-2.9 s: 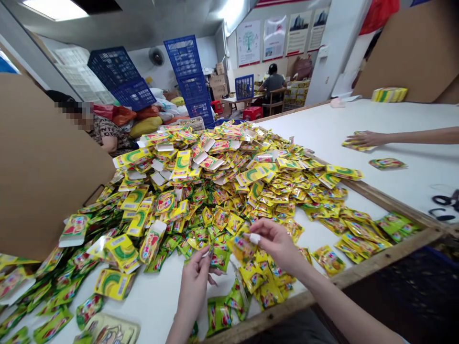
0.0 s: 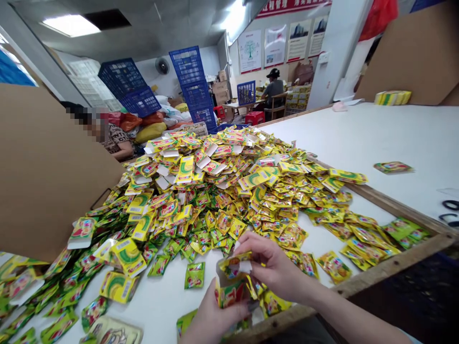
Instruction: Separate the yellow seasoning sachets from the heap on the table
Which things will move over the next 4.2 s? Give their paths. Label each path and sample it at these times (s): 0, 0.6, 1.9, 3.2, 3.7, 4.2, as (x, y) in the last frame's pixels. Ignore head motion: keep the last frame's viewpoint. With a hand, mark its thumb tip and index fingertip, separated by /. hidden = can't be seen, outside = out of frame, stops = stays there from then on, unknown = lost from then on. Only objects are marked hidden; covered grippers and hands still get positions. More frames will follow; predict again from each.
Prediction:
yellow carton: (231, 290) (247, 302) (369, 174) stops
yellow carton: hidden hidden hidden (215, 224) (234, 282) (238, 298)
yellow sachet: (236, 261) (252, 298) hidden hidden hidden hidden
green sachet: (194, 275) (194, 275) (202, 274) hidden (249, 288) (247, 281)
yellow sachet: hidden hidden (240, 231) (255, 268) (252, 282) (248, 274)
left hand: (253, 305)/(244, 282) (265, 332)/(255, 268) (210, 274)/(208, 272) (205, 232)/(202, 228) (246, 317)/(252, 286) (269, 337)/(263, 296)
right hand: (245, 266)/(234, 264) (272, 296)/(258, 314) (257, 239)/(246, 241) (254, 257)/(251, 260) (268, 289)/(248, 286) (265, 279)/(245, 284)

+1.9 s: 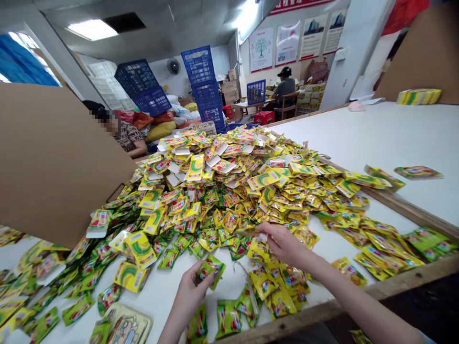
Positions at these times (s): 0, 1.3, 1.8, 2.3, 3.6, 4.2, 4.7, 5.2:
yellow carton: hidden (226, 221) (246, 279) (250, 295) (262, 301) (379, 177) (408, 177) (408, 177)
green sachet: (210, 270) hidden (259, 286) (258, 279) hidden hidden hidden hidden
yellow sachet: (248, 230) (264, 267) (261, 281) (257, 272) hidden hidden hidden hidden
left hand: (218, 270)/(215, 269) (213, 229)/(211, 225) (255, 315)/(261, 285) (279, 336)/(272, 296) outside/(275, 314) (217, 247)/(225, 232) (230, 264)/(227, 249) (217, 273)/(219, 260)
right hand: (265, 239)/(254, 240) (263, 257)/(259, 259) (277, 289)/(258, 284) (275, 279)/(254, 283) (294, 307)/(268, 310) (303, 222)/(299, 209) (272, 255)/(264, 249) (270, 249)/(264, 248)

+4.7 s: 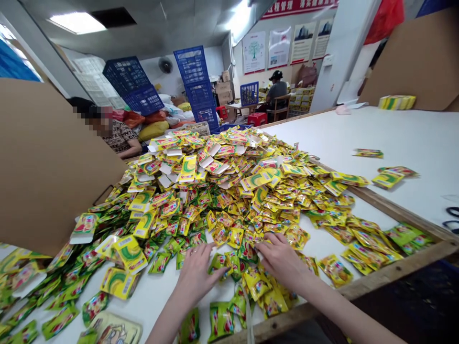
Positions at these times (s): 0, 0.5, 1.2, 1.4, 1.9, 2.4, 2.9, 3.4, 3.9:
yellow carton: (131, 253) (131, 253) (131, 253) (131, 253) (136, 256) (220, 285) (236, 288) (247, 306) (362, 192)
green sachet: (217, 264) (210, 268) (224, 264) (230, 271) hidden hidden hidden hidden hidden
yellow sachet: hidden (254, 251) (221, 256) (232, 264) (268, 254) (248, 248) (238, 289) hidden hidden
left hand: (223, 266)/(220, 251) (210, 276)/(212, 262) (223, 263)/(222, 253) (232, 274)/(228, 255) (123, 262)/(138, 250) (230, 276)/(229, 260) (250, 307)/(253, 280) (262, 332)/(251, 264) (188, 268)/(174, 260)
right hand: (265, 255)/(257, 250) (262, 250)/(257, 249) (241, 267)/(238, 248) (234, 271)/(223, 263) (270, 255)/(266, 253) (250, 250)/(250, 243) (259, 285)/(234, 292) (270, 319)/(247, 328) (353, 203)/(352, 189)

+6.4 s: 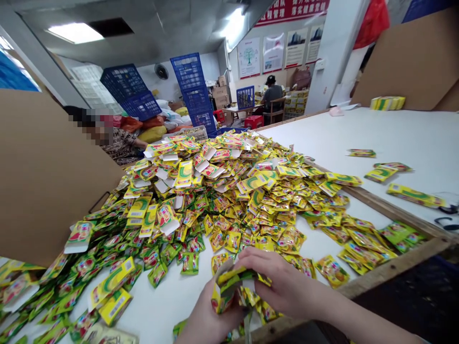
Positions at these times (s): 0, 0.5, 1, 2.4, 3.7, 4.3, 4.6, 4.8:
yellow carton: (224, 291) (233, 303) (325, 199) (420, 207) stops
yellow carton: (167, 218) (167, 218) (167, 218) (167, 218) (221, 283) (235, 305) (238, 308) (247, 301)
green and yellow sachet pair: (235, 277) (236, 296) hidden hidden hidden hidden hidden hidden
green and yellow sachet pair: hidden hidden hidden (228, 266) (248, 245) (242, 293) (242, 316) hidden
left hand: (245, 306)/(244, 283) (246, 338)/(249, 308) (170, 273)/(165, 255) (218, 256)/(220, 250) (230, 283)/(229, 267) (252, 314)/(237, 263) (256, 331)/(243, 265) (264, 325)/(248, 260)
right hand: (258, 279)/(235, 278) (261, 289)/(245, 305) (339, 208)/(330, 201) (238, 259)/(239, 256) (246, 250)/(246, 245) (258, 295)/(236, 297) (265, 301)/(250, 321) (274, 297)/(257, 310)

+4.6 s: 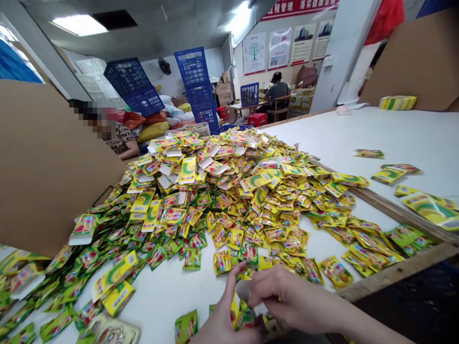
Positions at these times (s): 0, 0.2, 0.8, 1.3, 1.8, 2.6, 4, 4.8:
yellow carton: (242, 306) (251, 299) (355, 177) stops
yellow carton: (174, 216) (174, 216) (174, 216) (174, 216) (174, 216) hidden (228, 277) (235, 297)
green sachet: (192, 259) (192, 259) (193, 254) (214, 267) (221, 269) hidden hidden hidden
yellow sachet: (235, 238) (235, 238) (235, 238) (222, 256) (223, 260) (258, 242) (242, 259) (239, 280)
left hand: (259, 329)/(246, 263) (268, 323)/(252, 258) (201, 254)/(195, 250) (210, 260)/(212, 261) (223, 264)/(226, 256) unknown
right hand: (269, 300)/(253, 318) (278, 296)/(260, 308) (251, 231)/(254, 227) (238, 271)/(233, 272) (237, 274)/(232, 254) (268, 248)/(257, 244) (244, 268)/(234, 268) (257, 282)/(254, 296)

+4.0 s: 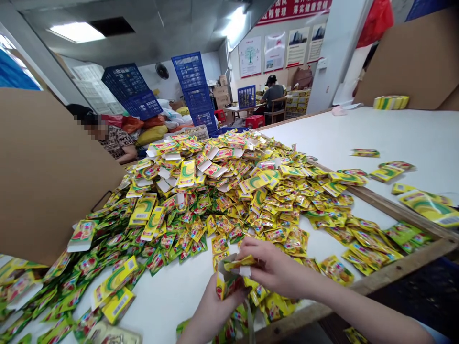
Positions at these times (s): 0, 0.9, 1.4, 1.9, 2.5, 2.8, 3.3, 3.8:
yellow carton: (228, 280) (236, 300) (248, 303) (323, 193) hidden hidden hidden hidden
yellow carton: (118, 305) (118, 305) (118, 305) (118, 305) (118, 305) (118, 305) (121, 275) (216, 260)
yellow sachet: (242, 262) (239, 283) hidden hidden hidden hidden hidden hidden
green sachet: (187, 331) (187, 331) (187, 331) (188, 338) (191, 290) (189, 296) (221, 283) (250, 271)
yellow sachet: (222, 265) (222, 265) (222, 265) (222, 265) (213, 253) (196, 280) (227, 268) (254, 257)
left hand: (249, 289)/(242, 272) (253, 324)/(250, 274) (265, 329)/(244, 258) (187, 339)/(180, 329) (188, 288)/(194, 276) (196, 282)/(205, 270) (134, 276)/(128, 263) (214, 271)/(202, 254)
right hand: (244, 270)/(234, 271) (258, 284)/(255, 299) (265, 313)/(245, 315) (318, 204)/(313, 190) (220, 269)/(211, 263) (214, 302)/(200, 284) unknown

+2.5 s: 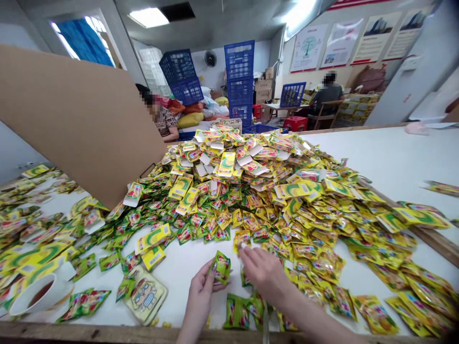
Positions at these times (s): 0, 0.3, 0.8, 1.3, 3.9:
yellow carton: (153, 257) (153, 257) (159, 234) (236, 251) (232, 287)
green sachet: (220, 269) (223, 275) (252, 275) (281, 275) (290, 290)
yellow sachet: (242, 245) (227, 263) (256, 263) (283, 263) (290, 280)
left hand: (218, 267)/(219, 258) (227, 265)/(232, 257) (173, 240)/(169, 228) (236, 260)/(227, 241) (250, 288)/(248, 275)
right hand: (247, 261)/(238, 253) (241, 288)/(231, 268) unknown

